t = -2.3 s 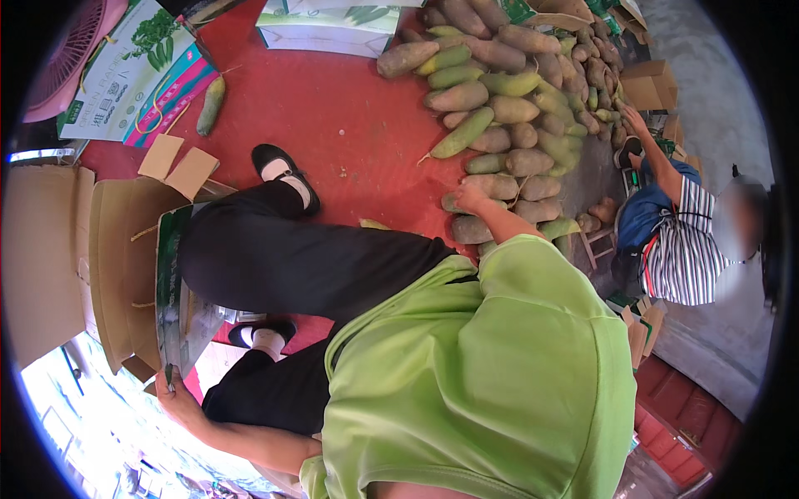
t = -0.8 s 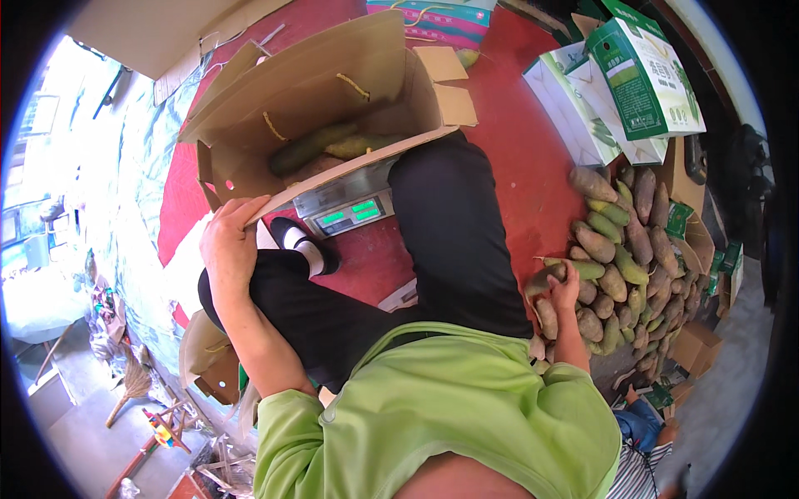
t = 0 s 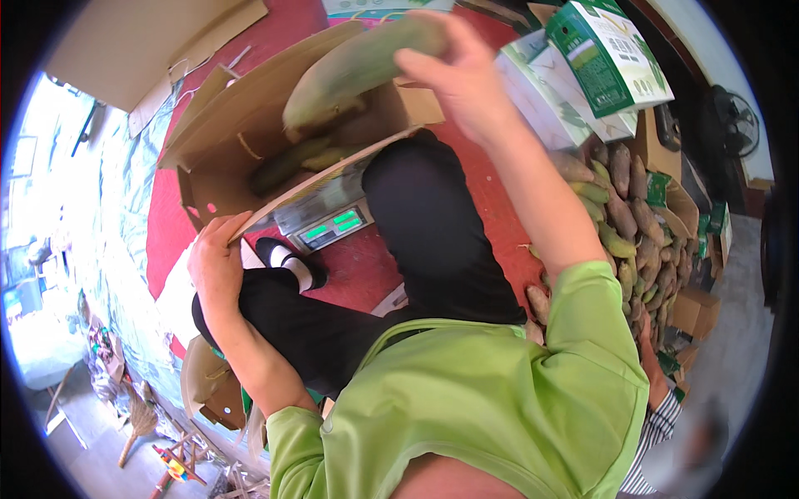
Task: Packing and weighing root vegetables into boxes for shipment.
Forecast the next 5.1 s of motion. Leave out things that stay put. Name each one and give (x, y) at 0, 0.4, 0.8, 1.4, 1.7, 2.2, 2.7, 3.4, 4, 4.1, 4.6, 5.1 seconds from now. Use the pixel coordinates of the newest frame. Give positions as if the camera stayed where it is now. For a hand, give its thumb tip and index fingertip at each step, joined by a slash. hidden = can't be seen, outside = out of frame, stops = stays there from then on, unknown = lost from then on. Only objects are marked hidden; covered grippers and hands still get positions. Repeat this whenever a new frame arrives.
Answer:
dark green radish: (360, 69) (327, 133) stops
light green radish with a thin root: (564, 248) (564, 248) (564, 248) (564, 247) (556, 249) (518, 167) (362, 23) hidden hidden hidden hidden hidden
long pinkish-brown radish: (539, 303) (539, 303) (539, 303) (539, 303) (539, 303) (539, 303) (539, 303) (539, 303) (539, 303) (539, 303) (534, 309) (525, 289)
left hand: (235, 234)/(244, 214) (221, 231)/(228, 215) (217, 227)/(217, 214) (217, 231)/(218, 220) (226, 235)/(231, 217) (237, 237)/(242, 217) (236, 239)/(243, 217) (220, 227)/(220, 215) (210, 222)/(202, 216) (209, 221)/(200, 216) (210, 225)/(203, 221) (228, 230)/(230, 217)
right hand: (404, 55)/(406, 19) (472, 139)/(477, 126) (529, 262)/(539, 252) (544, 256)/(541, 243) (541, 254)/(538, 246) (512, 181)/(521, 156) (369, 59)/outside (496, 230)/(497, 225) (546, 310)/(545, 307) (542, 309)/(544, 302) (521, 302)/(523, 298) (520, 281)/(527, 273)

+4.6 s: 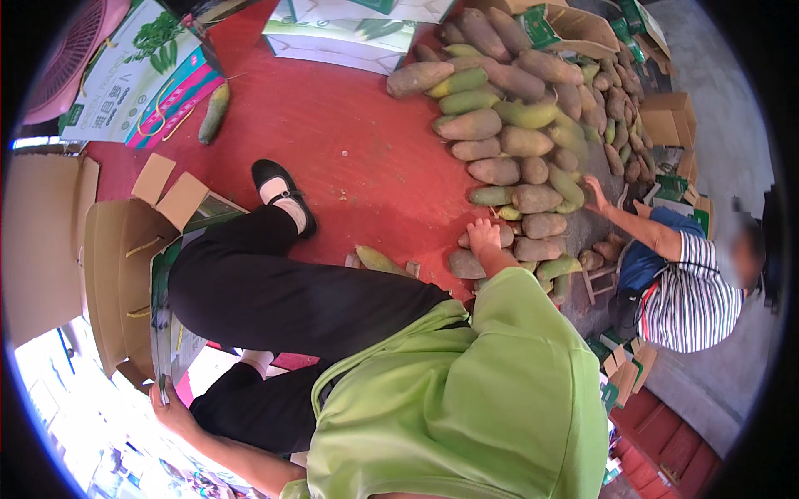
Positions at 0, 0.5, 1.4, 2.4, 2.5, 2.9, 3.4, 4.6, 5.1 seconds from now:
long pinkish-brown radish: (487, 237) (464, 225) (115, 286) hidden hidden hidden (159, 324) (159, 324) hidden
stout brown radish: (469, 263) (469, 263) hidden (471, 265) (471, 264) (468, 265) (432, 232) hidden hidden
right hand: (471, 236)/(471, 229) (456, 218)/(458, 205) (111, 263)/(90, 221) (486, 275)/(483, 245) (490, 277)/(487, 247) (492, 275)/(489, 244) (453, 220)/(463, 203) (141, 282)/(125, 268) (357, 198)/(353, 190)

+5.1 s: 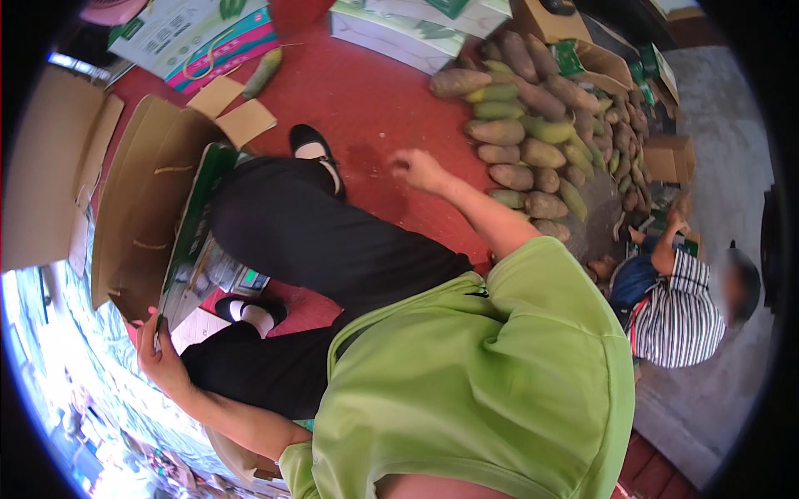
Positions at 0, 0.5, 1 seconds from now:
left hand: (159, 326)/(154, 317) (151, 325)/(143, 318) (151, 333)/(144, 330)
right hand: (394, 173)/(390, 166) (464, 195)/(464, 193) (468, 137)/(460, 122)

